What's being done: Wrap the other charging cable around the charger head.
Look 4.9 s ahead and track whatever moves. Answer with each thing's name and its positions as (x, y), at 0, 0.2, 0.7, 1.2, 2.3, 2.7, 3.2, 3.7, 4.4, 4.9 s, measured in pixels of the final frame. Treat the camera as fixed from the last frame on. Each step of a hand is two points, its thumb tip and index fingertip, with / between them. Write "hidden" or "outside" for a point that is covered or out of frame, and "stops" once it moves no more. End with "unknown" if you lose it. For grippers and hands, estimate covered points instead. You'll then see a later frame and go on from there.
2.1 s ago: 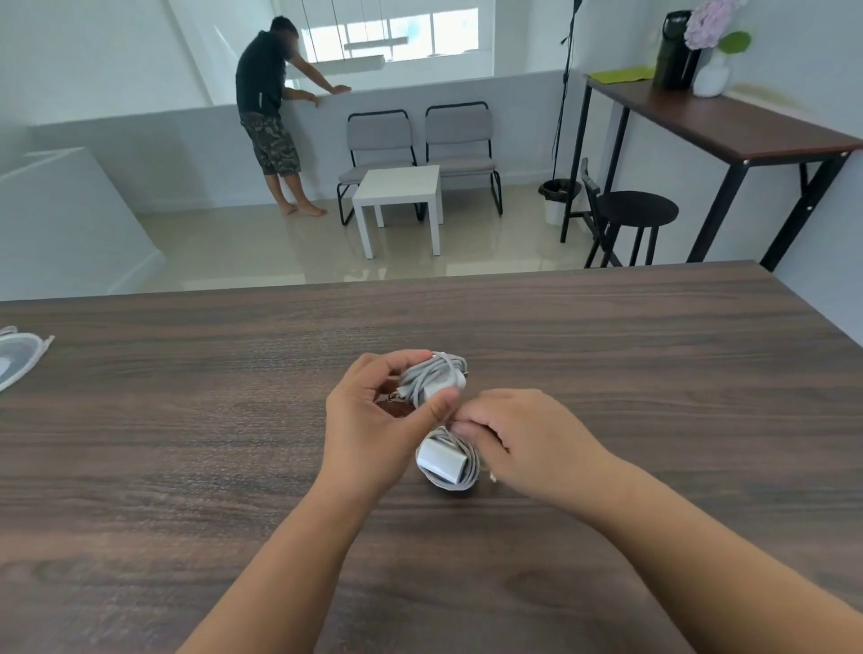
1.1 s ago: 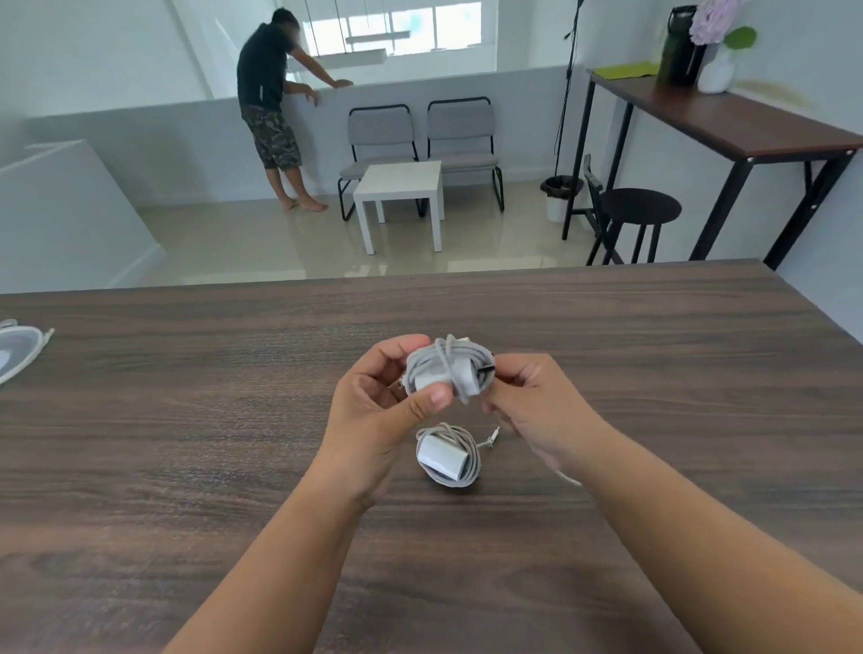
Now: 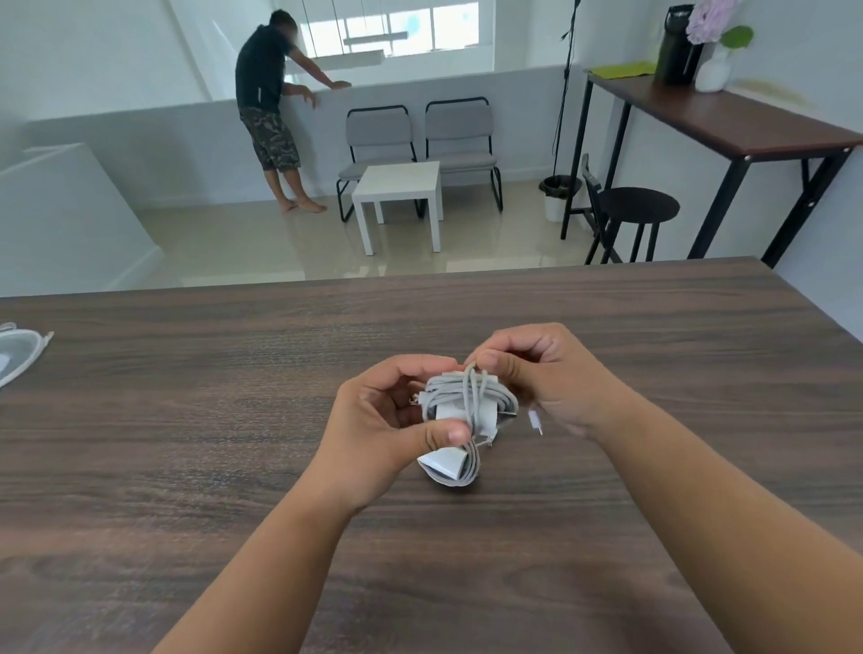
white charger with cable wrapped across it: (467, 403) (445, 358) (425, 355) (424, 360) (433, 366) (432, 369) (437, 369) (440, 361) (450, 371) (444, 374)
left hand: (475, 441)/(459, 368) (452, 379)/(425, 339) (414, 365)/(418, 332) (406, 362)/(422, 341) (420, 365)/(429, 343) (415, 366)/(433, 355) (419, 361)/(439, 353) (420, 355)/(435, 344) (434, 364)/(445, 358) (427, 370)/(445, 360)
right hand: (476, 358)/(464, 371) (472, 382)/(466, 385) (467, 397)/(458, 378) (461, 373)/(463, 326) (465, 370)/(453, 373) (458, 371)/(489, 355) (469, 378)/(466, 366) (466, 374)/(477, 332) (469, 393)/(508, 354) (480, 391)/(481, 372)

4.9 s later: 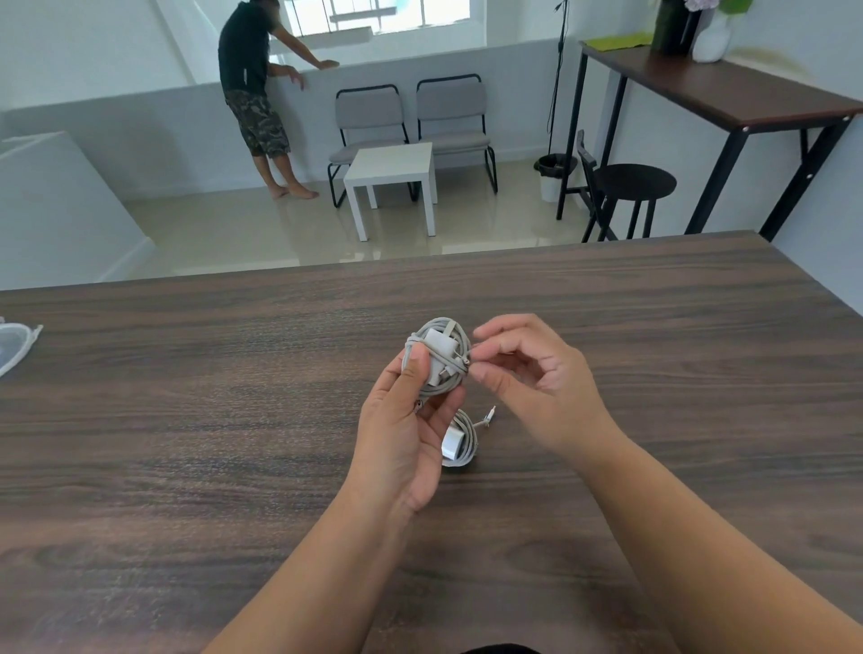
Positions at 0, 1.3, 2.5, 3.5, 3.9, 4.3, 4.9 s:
white charger with cable wrapped across it: (438, 355) (456, 356) (450, 351) (440, 332) (439, 340) (441, 337) (451, 362)
left hand: (421, 350)/(439, 341) (454, 363)/(443, 347) (447, 359)/(439, 341) (438, 339)/(423, 322) (447, 348)/(420, 335) (452, 347)/(419, 330) (463, 388)/(425, 349)
right hand: (474, 370)/(475, 351) (495, 363)/(497, 351) (465, 376)/(487, 362) (486, 382)/(495, 355) (460, 360)/(455, 383) (456, 366)/(466, 381) (485, 343)/(463, 337)

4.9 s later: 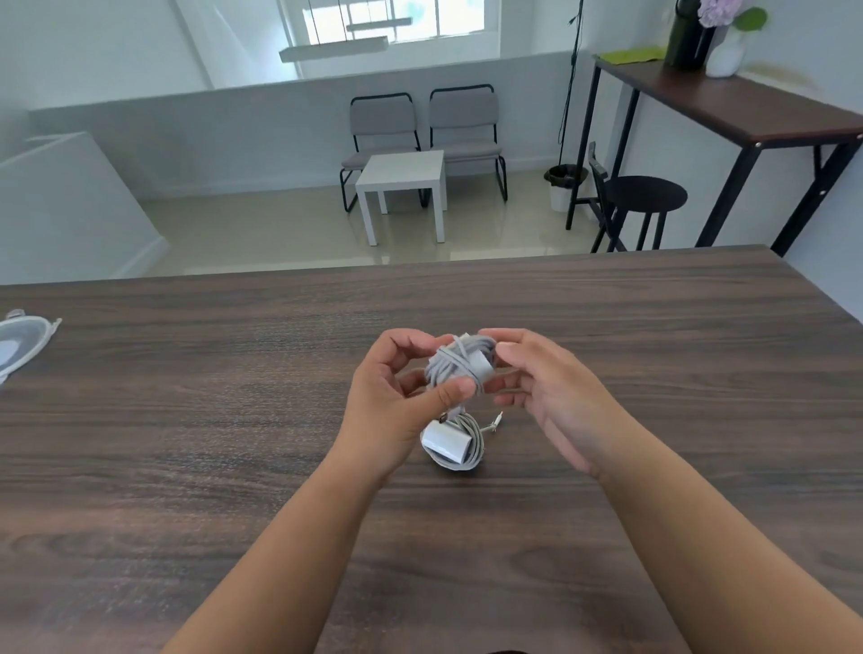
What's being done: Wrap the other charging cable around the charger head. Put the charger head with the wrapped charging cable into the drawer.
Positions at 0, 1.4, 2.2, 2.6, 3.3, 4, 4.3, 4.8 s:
white charger with cable wrapped across it: (461, 365) (473, 469) (313, 541) (315, 529) stops
white charger inside a round cable coil: (452, 442) (406, 465) (219, 553) (232, 548) stops
left hand: (473, 391)/(437, 352) (422, 494)/(396, 451) (211, 593)/(212, 512) (128, 624)/(121, 577) outside (308, 622)/(306, 628) (300, 643)/(303, 639) outside
right hand: (495, 348)/(474, 341) (470, 447)/(464, 442) (288, 525)/(298, 517) (292, 530)/(331, 484) (220, 582)/(212, 536) (349, 625)/(329, 585) (356, 622)/(329, 584) (351, 638)/(331, 586)

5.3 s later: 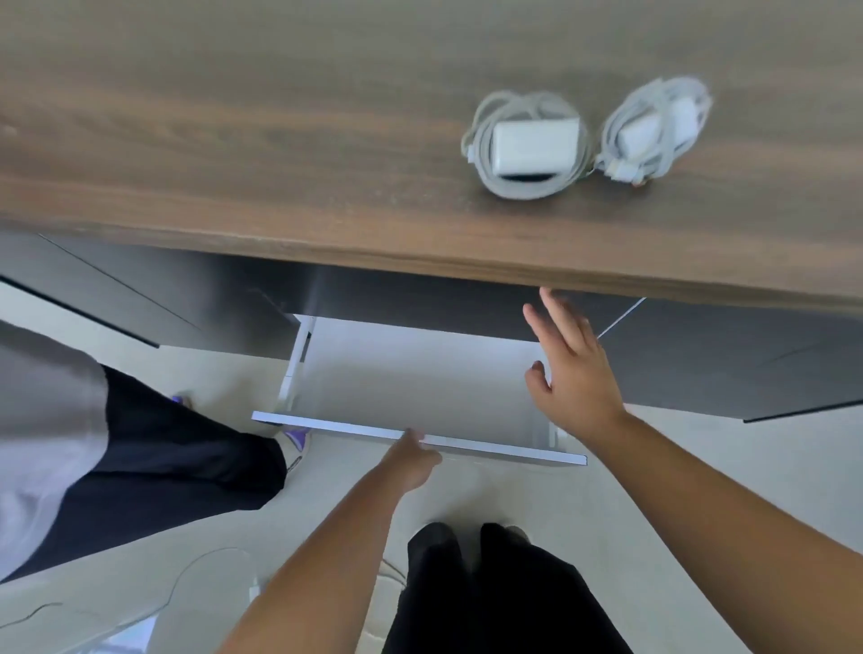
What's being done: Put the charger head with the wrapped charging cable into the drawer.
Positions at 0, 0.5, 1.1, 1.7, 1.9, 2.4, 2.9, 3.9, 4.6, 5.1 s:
white charger with cable wrapped across it: (655, 129) (655, 129) (642, 150) (606, 364) (564, 395) (519, 415) (506, 427) (510, 428) (510, 428) hidden
white charger inside a round cable coil: (530, 146) (530, 146) (533, 160) (462, 373) (426, 396) (454, 406) (471, 419) (471, 406) (471, 406) hidden
dark drawer with white interior: (417, 438) (417, 438) (417, 438) (417, 438) (417, 438) (417, 438) (417, 438) (421, 439) (432, 375) (436, 345)
left hand: (437, 456)/(427, 440) (524, 124)/(527, 53) (581, 161)/(528, 127) (482, 409)/(454, 341) (446, 414)/(420, 375) (459, 421)/(447, 396) (471, 433)/(472, 405) (411, 441)/(412, 427) (414, 376)/(419, 372) (449, 377)/(443, 358)
right hand: (541, 361)/(529, 310) (714, 110)/(726, 42) (618, 162)/(643, 92) (591, 397)/(606, 323) (544, 418)/(552, 368) (508, 420)/(515, 400) (505, 434)/(499, 415) (541, 451)/(532, 446) (554, 398)/(546, 389) (536, 396)/(550, 362)

